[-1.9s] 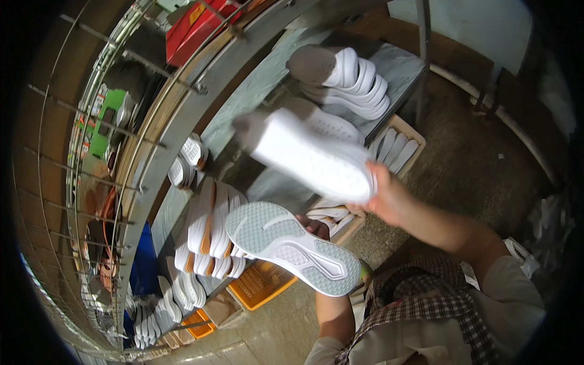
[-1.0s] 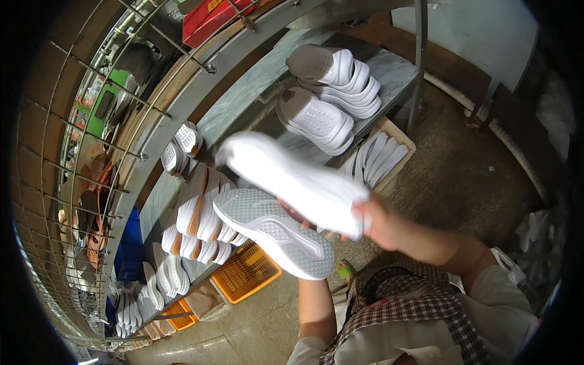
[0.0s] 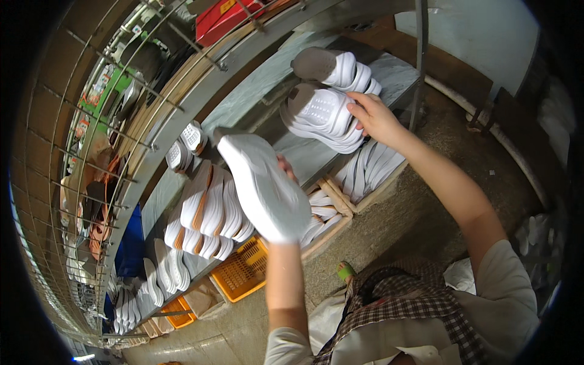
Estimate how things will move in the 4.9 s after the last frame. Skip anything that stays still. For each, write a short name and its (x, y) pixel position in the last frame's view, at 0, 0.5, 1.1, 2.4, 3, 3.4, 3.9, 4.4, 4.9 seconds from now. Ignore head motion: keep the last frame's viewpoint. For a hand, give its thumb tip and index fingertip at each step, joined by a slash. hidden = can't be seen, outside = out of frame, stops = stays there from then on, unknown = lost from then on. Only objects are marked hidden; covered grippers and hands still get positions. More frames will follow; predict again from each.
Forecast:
white shoe soles with gray tread: (321, 126) (321, 126) (319, 115) stops
white shoe soles with gray tread: (321, 109) (327, 115) (316, 104) (312, 100) stops
white shoe soles with gray tread: (263, 187) (313, 98) (300, 92) (297, 88) stops
small stack of white shoe soles: (327, 139) (327, 139) (329, 124) (321, 124) stops
bunch of white and orange shoe soles: (179, 157) (179, 157) (179, 157) hidden (163, 200) (184, 304) (322, 238) (344, 221) (345, 257)
left hand: (256, 179)/(272, 159) (292, 102)/(297, 110) (313, 259)/(315, 248) (184, 184)/(185, 181) (166, 221)/(176, 221) (201, 338)/(208, 333) (302, 288)/(312, 289) (331, 214)/(336, 212) (344, 240)/(355, 248)
right hand: (349, 107)/(350, 96) (361, 161)/(373, 129) (327, 137)/(341, 120) (334, 272)/(335, 267) (305, 276)/(308, 275) (298, 293)/(299, 290) (336, 257)/(319, 253) (370, 230)/(355, 222) (375, 266)/(354, 258)

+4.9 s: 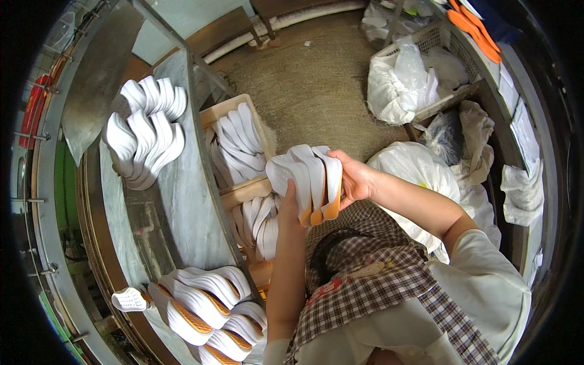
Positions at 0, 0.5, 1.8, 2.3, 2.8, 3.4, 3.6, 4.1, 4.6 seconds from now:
bunch of white and orange shoe soles: (307, 182) (321, 192) (314, 221) (327, 212) (332, 206) (320, 221) (346, 236) (347, 240) (344, 252)
left hand: (288, 180)/(304, 174) (301, 187)/(314, 182) (328, 256)/(316, 227) (334, 223)/(338, 211) (341, 218)/(346, 206) (344, 240)/(349, 215) (357, 248)/(364, 220) (348, 286)/(361, 253) (340, 281)/(339, 240)
right hand: (328, 152)/(313, 176) (345, 161)/(325, 186) (403, 243)/(365, 212) (405, 190)/(361, 214) (414, 187)/(370, 211) (420, 210)/(403, 202) (427, 233)/(403, 215) (439, 242)/(409, 213) (414, 250)/(382, 228)

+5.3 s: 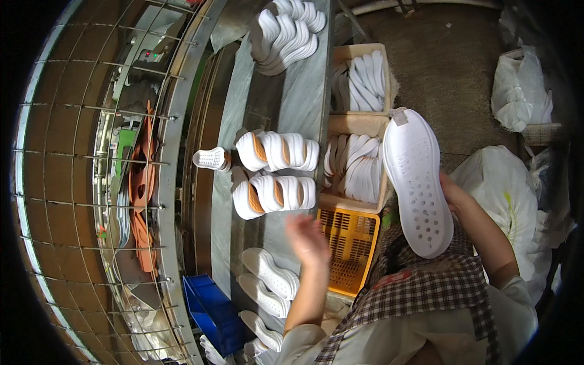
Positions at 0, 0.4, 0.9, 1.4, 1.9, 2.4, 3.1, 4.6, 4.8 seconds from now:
bunch of white and orange shoe soles: (417, 182) (423, 188) (437, 184) (437, 183) (399, 189) (303, 161) (316, 177) hidden hidden
white and orange shoe soles: (255, 195) (254, 191) (252, 209) (379, 195) (384, 158) (291, 149) (310, 172) hidden hidden
left hand: (290, 216)/(295, 208) (242, 195)/(253, 192) (241, 214)/(252, 205) (375, 213)/(363, 197) (390, 185)/(384, 177) (290, 163)/(276, 160) (306, 170)/(298, 167) (298, 214)/(257, 201) (219, 179)/(206, 185)
right hand: (422, 169)/(414, 163) (432, 174)/(421, 170) (449, 172)/(432, 176) (441, 170)/(428, 170) (413, 183)/(416, 170) (326, 174)/(322, 164) (331, 189)/(329, 188) (430, 215)/(432, 214) (457, 209)/(458, 206)

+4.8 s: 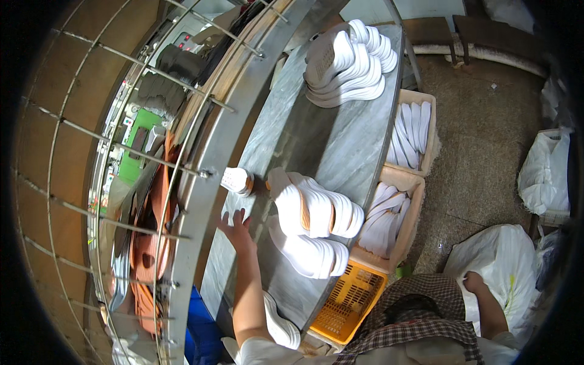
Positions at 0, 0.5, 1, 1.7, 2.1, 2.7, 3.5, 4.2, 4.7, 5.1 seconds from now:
bunch of white and orange shoe soles: (237, 181) (257, 172) (305, 153) (497, 250) (501, 247) (495, 246) (503, 221) (481, 266) (486, 263) (467, 261)
left hand: (237, 212)/(220, 212) (234, 177)/(238, 171) (264, 215)/(281, 196) (492, 221)/(485, 219) (492, 220)/(484, 224) (488, 226)/(482, 224) (488, 224)/(482, 216) (475, 252)/(474, 216) (434, 255)/(464, 234) (451, 255)/(468, 234)
right hand: (464, 283)/(465, 279) (465, 289)/(467, 286) (417, 226)/(420, 196) (526, 248)/(493, 234) (528, 244)/(497, 233) (522, 245)/(490, 231) (504, 265)/(521, 220) (501, 281)/(503, 264) (530, 288)/(526, 248) (497, 297)/(496, 252)

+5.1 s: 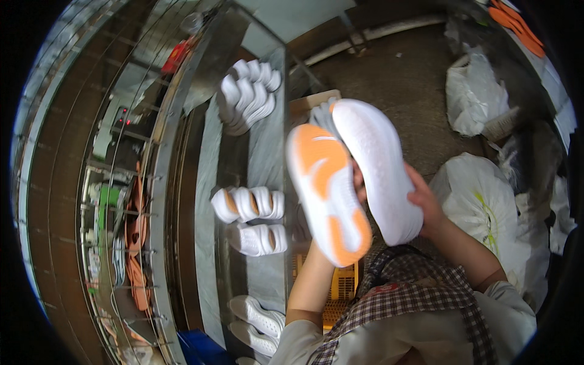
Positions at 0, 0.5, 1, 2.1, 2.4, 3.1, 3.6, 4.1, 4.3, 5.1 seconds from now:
bunch of white and orange shoe soles: (354, 182) (232, 281) (199, 205) (401, 256) (412, 269) (275, 209) (273, 201) (284, 195) stops
white and orange shoe soles: (233, 204) (233, 204) (237, 205) (418, 239) (427, 254) (285, 212) (280, 205) (290, 197) stops
left hand: (332, 182)/(348, 164) (215, 281)/(230, 259) (190, 200)/(201, 185) (358, 245)/(365, 231) (372, 270)/(376, 263) (276, 227)/(267, 233) (269, 217)/(257, 218) (285, 211)/(277, 199) (290, 203)/(285, 191) (300, 206)/(287, 203)
right hand: (410, 197)/(389, 166) (291, 201)/(288, 191) (243, 190)/(257, 198) (395, 229)/(392, 237) (399, 246)/(396, 254) (358, 216)/(358, 210) (349, 217)/(349, 213) (352, 216)/(351, 213) (352, 216)/(351, 213) (348, 219)/(348, 215)

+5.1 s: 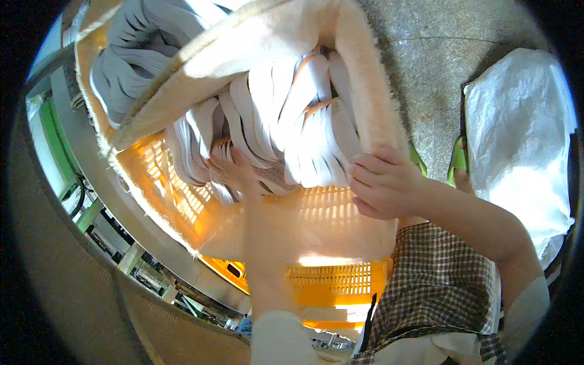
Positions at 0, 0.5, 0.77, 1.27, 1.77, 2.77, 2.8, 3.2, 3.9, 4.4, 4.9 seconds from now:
left hand: (234, 146)/(206, 152) (453, 359)/(446, 359) unknown
right hand: (364, 198)/(361, 187) (468, 248)/(467, 236) (513, 232)/(516, 225) (471, 260)/(468, 258) (420, 322)/(421, 318) (436, 303)/(438, 300) (428, 307)/(431, 304) (391, 342)/(390, 337) (437, 315)/(439, 311) (427, 325)/(429, 322) (408, 336)/(410, 333)

